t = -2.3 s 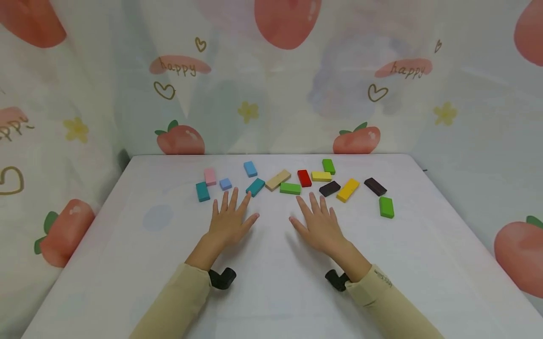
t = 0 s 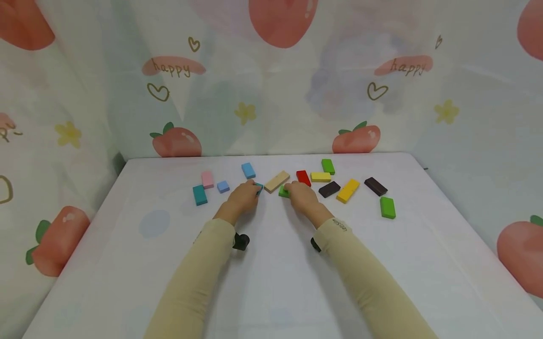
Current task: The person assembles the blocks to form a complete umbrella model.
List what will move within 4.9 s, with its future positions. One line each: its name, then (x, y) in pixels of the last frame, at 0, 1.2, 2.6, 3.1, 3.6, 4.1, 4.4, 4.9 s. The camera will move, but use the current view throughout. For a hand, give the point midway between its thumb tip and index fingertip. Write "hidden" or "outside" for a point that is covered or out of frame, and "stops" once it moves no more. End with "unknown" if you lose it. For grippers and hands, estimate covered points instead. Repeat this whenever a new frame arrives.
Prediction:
teal block: (258, 189) (262, 200) (279, 215) (283, 213) stops
green block: (284, 191) (290, 207) (293, 236) (287, 237) (287, 238) (285, 238) (282, 236) (282, 235)
left hand: (270, 192) (276, 204) (293, 214) stops
right hand: (297, 193) (303, 209) (303, 241) (297, 242) (296, 243) (295, 242) (292, 239) (290, 236)

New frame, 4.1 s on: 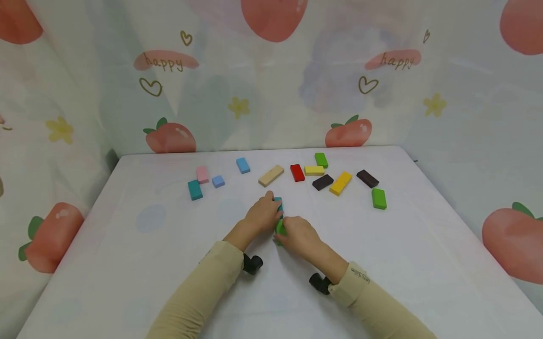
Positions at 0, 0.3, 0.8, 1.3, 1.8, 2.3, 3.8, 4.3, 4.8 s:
left hand: (291, 207) (291, 206) (290, 206) (291, 206) (291, 206) (287, 204) (289, 220) stops
right hand: (289, 234) (287, 231) (285, 228) (282, 226) (282, 225) (290, 219) (335, 197) (330, 184) (329, 190)

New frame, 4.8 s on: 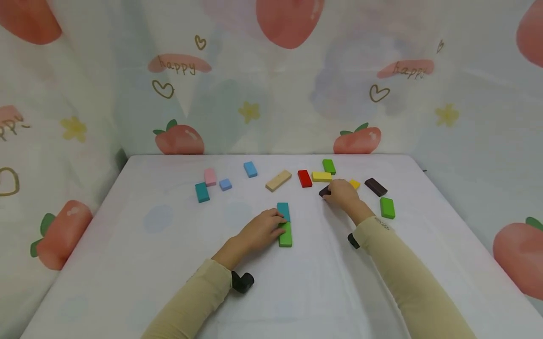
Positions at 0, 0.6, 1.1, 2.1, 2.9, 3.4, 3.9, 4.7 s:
dark brown block: (326, 191) (321, 204) (317, 218) (301, 257) (293, 269) (289, 263) (288, 261) (287, 259)
right hand: (336, 197) (330, 210) (326, 225) (313, 267) (304, 279) (302, 273) (301, 270) (299, 267)

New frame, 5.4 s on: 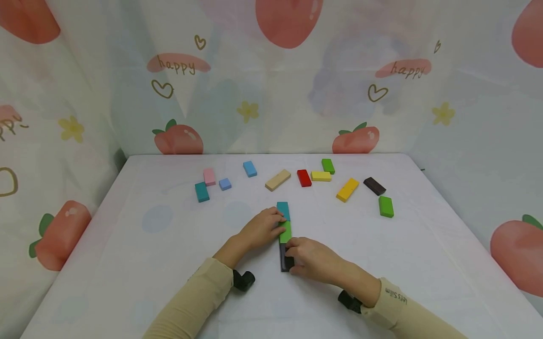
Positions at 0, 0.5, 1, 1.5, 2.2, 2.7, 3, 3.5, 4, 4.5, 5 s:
long golden yellow block: (347, 189) (347, 189) (347, 189) (343, 194) (344, 191) (342, 190) (338, 193) (333, 196) (326, 198) (318, 196) (311, 194)
right hand: (298, 264) (297, 253) (327, 203) (354, 187) (356, 190) (350, 193) (347, 194) (341, 197) (335, 197) (329, 197) (321, 195)

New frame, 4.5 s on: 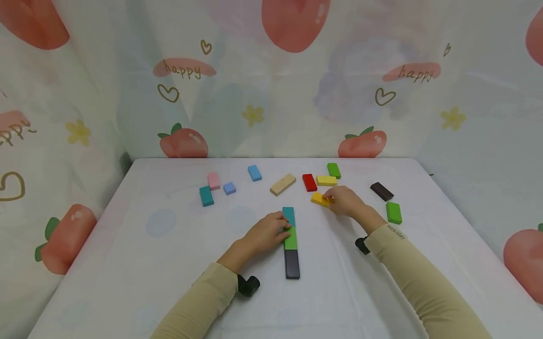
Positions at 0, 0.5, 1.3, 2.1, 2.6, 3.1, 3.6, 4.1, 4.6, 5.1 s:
long golden yellow block: (323, 201) (316, 199) (302, 200) (299, 203) stops
right hand: (335, 202) (327, 200) (313, 200) (311, 202) (311, 204) (311, 204) (310, 199) (302, 189) (297, 183) (292, 184)

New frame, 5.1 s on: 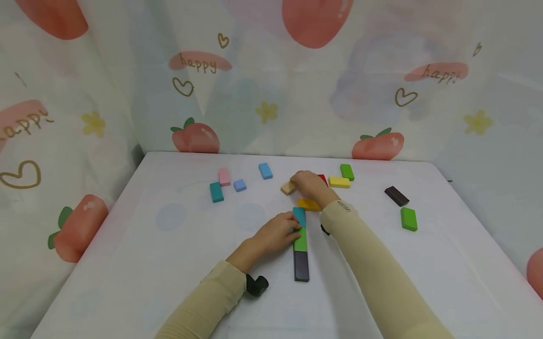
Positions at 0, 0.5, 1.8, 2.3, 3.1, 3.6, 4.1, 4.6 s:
long natural wood block: (290, 186) (283, 190) (278, 197) (279, 198) (280, 201) stops
right hand: (304, 184) (296, 190) (292, 197) (293, 198) (293, 201) (293, 202) (296, 198) (312, 202)

